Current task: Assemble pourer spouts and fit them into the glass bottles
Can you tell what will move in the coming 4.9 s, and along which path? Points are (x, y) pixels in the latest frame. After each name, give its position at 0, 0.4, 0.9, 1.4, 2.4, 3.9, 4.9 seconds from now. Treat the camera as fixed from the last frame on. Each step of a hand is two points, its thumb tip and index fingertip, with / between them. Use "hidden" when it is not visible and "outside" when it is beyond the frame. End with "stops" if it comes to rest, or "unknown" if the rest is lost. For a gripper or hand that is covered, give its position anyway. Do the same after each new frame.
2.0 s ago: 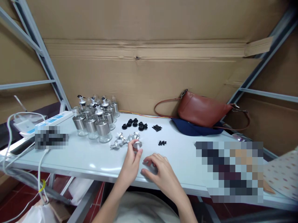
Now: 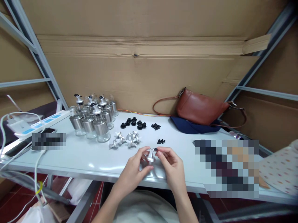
silver pourer spout: (151, 157) (150, 156) (150, 156) (149, 156) (151, 154) (160, 146) (158, 147)
small black spout tip cap: (156, 149) (154, 148) (154, 148) (153, 147) (156, 146) (165, 143) (169, 145)
left hand: (151, 166)/(151, 149) (151, 166)/(150, 149) (151, 167)/(150, 150) (151, 164)/(149, 148) (152, 163)/(152, 146) (135, 123)/(141, 125) (144, 121)/(145, 123)
right hand: (157, 151)/(157, 151) (155, 153)/(155, 149) (154, 154)/(155, 150) (151, 156)/(154, 147) (152, 158)/(152, 151) (158, 152)/(155, 151) (156, 153)/(153, 152)

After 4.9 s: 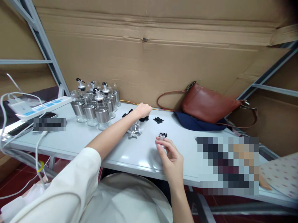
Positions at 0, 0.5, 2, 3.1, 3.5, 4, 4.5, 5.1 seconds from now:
silver pourer spout: (161, 139) (166, 138) (156, 139) (157, 141) (152, 140) (152, 141) stops
small black spout tip cap: (172, 138) (174, 138) (166, 137) hidden hidden hidden hidden hidden
black ribbed stopper: (146, 118) (158, 141) (152, 143) (156, 146) (152, 145) (152, 146) (152, 147) (152, 150)
left hand: (147, 113)/(147, 115) (151, 131)/(153, 136) (149, 146)/(147, 144) (153, 151)/(153, 141) (149, 147)/(151, 139) (149, 148)/(150, 140) (149, 151)/(150, 141) (147, 155)/(152, 142)
right hand: (158, 145)/(154, 144) (167, 143)/(164, 138) (150, 150)/(155, 135) (153, 150)/(157, 142) (150, 150)/(153, 144) (150, 152)/(153, 144) (152, 152)/(153, 143) (154, 155)/(153, 145)

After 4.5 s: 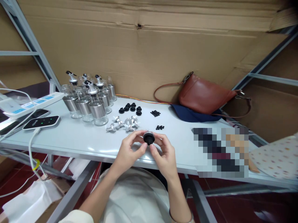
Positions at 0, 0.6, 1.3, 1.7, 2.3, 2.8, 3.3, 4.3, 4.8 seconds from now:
left hand: (146, 144)/(147, 134) (145, 147)/(149, 134) (145, 147)/(148, 137) (147, 147)/(148, 138) (146, 147)/(147, 139) (143, 149)/(145, 142) (144, 146)/(149, 136) (148, 144)/(150, 136) (148, 144)/(151, 136)
right hand: (149, 145)/(151, 136) (151, 148)/(150, 137) (151, 148)/(150, 138) (151, 147)/(150, 137) (152, 147)/(150, 138) (150, 149)/(149, 142) (148, 145)/(150, 137) (150, 143)/(149, 135) (155, 140)/(152, 137)

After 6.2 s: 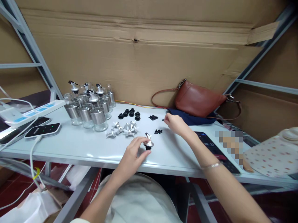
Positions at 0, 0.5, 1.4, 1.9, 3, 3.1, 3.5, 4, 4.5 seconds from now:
black spout lever: (164, 120) (158, 133) (152, 136) (152, 137) (149, 135) (149, 135) (148, 134) (150, 137) (149, 137)
left hand: (149, 150)/(151, 142) (150, 154)/(152, 147) (151, 155)/(148, 132) (150, 155)/(149, 133) (149, 150)/(147, 134) (148, 150)/(147, 134) (149, 150)/(145, 132) (151, 155)/(148, 135) (151, 155)/(147, 135)
right hand: (166, 121)/(164, 123) (160, 138)/(160, 136) (155, 142)/(153, 137) (155, 143)/(152, 137) (146, 148)/(150, 137) (147, 148)/(150, 137) (144, 154)/(150, 136) (145, 156)/(154, 146) (145, 157)/(153, 148)

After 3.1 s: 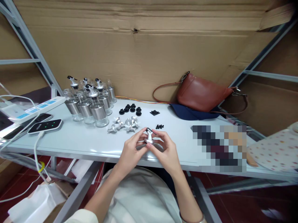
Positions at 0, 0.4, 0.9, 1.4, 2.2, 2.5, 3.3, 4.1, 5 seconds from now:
left hand: (150, 145)/(148, 129) (150, 145)/(146, 128) (152, 149)/(149, 130) (152, 150)/(148, 130) (154, 151)/(147, 133) (153, 152)/(148, 129) (150, 147)/(146, 129) (151, 150)/(148, 132) (147, 141)/(153, 136)
right hand: (148, 143)/(151, 132) (145, 149)/(151, 131) (147, 150)/(156, 140) (146, 151)/(154, 143) (154, 140)/(152, 138) (155, 141)/(155, 140) (151, 146)/(150, 133) (146, 153)/(152, 141) (150, 146)/(151, 137)

